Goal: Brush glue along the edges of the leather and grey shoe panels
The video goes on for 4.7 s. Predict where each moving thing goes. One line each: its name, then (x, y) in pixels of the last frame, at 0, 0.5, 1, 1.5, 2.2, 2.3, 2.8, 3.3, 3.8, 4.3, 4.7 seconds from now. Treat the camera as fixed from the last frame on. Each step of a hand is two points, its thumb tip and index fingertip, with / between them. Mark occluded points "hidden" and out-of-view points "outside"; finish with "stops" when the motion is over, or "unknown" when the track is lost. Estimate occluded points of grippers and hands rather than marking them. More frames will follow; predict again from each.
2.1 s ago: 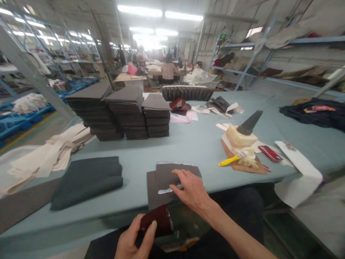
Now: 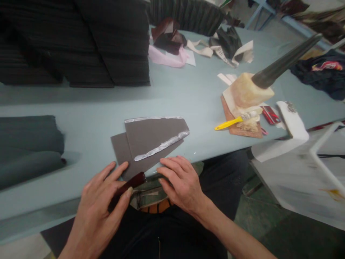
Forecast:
reddish-brown leather panel: (132, 183) (133, 173) (133, 191) (138, 182) (167, 198) (168, 199) (151, 194) (148, 203) (147, 220) (145, 229) (163, 199)
left hand: (128, 192)/(129, 185) (130, 179)/(129, 170) (127, 180)/(128, 166) (136, 188)/(137, 176) (162, 212)/(171, 213) (162, 211)/(171, 214) (151, 192)/(142, 191) unknown
right hand: (163, 176)/(157, 171) (159, 170)/(154, 162) (142, 199)/(145, 187) (147, 193)/(147, 190) (167, 210)/(165, 202) (171, 208)/(170, 205) (166, 193)/(173, 171) (143, 188)/(157, 192) (143, 189)/(156, 204) (153, 192)/(166, 206) (188, 166)/(168, 173)

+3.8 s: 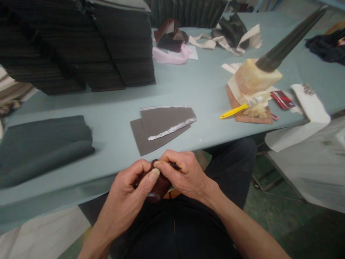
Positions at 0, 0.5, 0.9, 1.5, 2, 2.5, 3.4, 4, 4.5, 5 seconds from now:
reddish-brown leather panel: (158, 185) (157, 183) (168, 161) (163, 147) (154, 145) (142, 149) (126, 159) (129, 158) (113, 162) (126, 162)
left hand: (159, 169)/(151, 188) (156, 159)/(145, 186) (162, 134)/(144, 165) (158, 125)/(141, 153) (147, 122)/(133, 151) (136, 126)/(128, 154) (108, 126)/(98, 158) (122, 128)/(111, 162) (93, 133)/(86, 162) (88, 150)/(105, 162)
right hand: (154, 163)/(165, 175) (161, 158)/(173, 172) (187, 138)/(172, 145) (177, 126)/(171, 139) (171, 127)/(175, 145) (157, 141)/(162, 153) (159, 150)/(163, 162) (145, 148)/(146, 163) (144, 155)/(149, 167) (157, 158)/(148, 166)

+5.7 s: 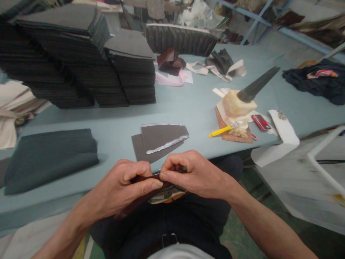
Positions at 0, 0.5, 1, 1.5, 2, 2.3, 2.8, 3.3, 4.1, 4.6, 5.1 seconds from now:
reddish-brown leather panel: (143, 196) (142, 187) (145, 183) (147, 194) (141, 191) (137, 191) (134, 194) (136, 196) (140, 213) (124, 207) (149, 219)
left hand: (159, 179)/(134, 192) (155, 165)/(135, 184) (147, 163)/(129, 186) (145, 166)/(126, 190) (143, 165)/(125, 191) (134, 167)/(117, 192) (133, 171)/(113, 196) (123, 168)/(109, 193) (154, 173)/(133, 197) (134, 166)/(115, 191) (150, 184)/(125, 203)
right hand: (162, 175)/(167, 183) (163, 167)/(159, 170) (168, 169)/(168, 177) (155, 177)/(164, 185) (160, 173)/(168, 181) (171, 178)/(163, 179) (174, 170)/(159, 175) (170, 176)/(171, 185) (141, 184)/(156, 188) (176, 175)/(175, 177) (171, 181)/(158, 167)

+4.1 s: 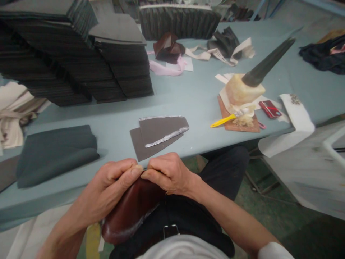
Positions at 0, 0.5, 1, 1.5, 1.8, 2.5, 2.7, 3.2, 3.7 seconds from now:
reddish-brown leather panel: (134, 205) (115, 200) (138, 212) (152, 174) (155, 177) (161, 160) (147, 174) (146, 187) (159, 173)
left hand: (146, 167)/(127, 191) (122, 160)/(109, 185) (134, 178)/(117, 197) (109, 175)/(103, 187) (145, 186)/(138, 143) (146, 183)/(151, 183) (125, 182)/(141, 180) (136, 183)/(149, 180) (151, 181)/(156, 183)
right hand: (135, 178)/(153, 181) (175, 167)/(174, 170) (165, 174)/(154, 160) (167, 157)/(168, 156) (142, 181)/(159, 182) (169, 129)/(176, 133) (164, 145)/(170, 148) (173, 190)/(172, 195) (158, 188)/(162, 187)

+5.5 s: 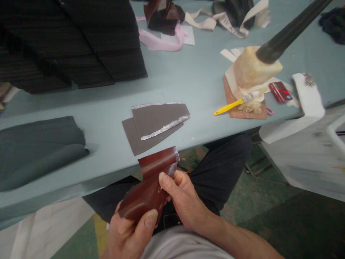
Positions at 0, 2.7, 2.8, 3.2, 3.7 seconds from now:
reddish-brown leather panel: (150, 186) (147, 188) (146, 190) (138, 196) (142, 185)
right hand: (160, 175)/(158, 195) (169, 170)/(158, 202) (158, 182)/(155, 204) (167, 165)/(166, 187) (153, 168)/(154, 190)

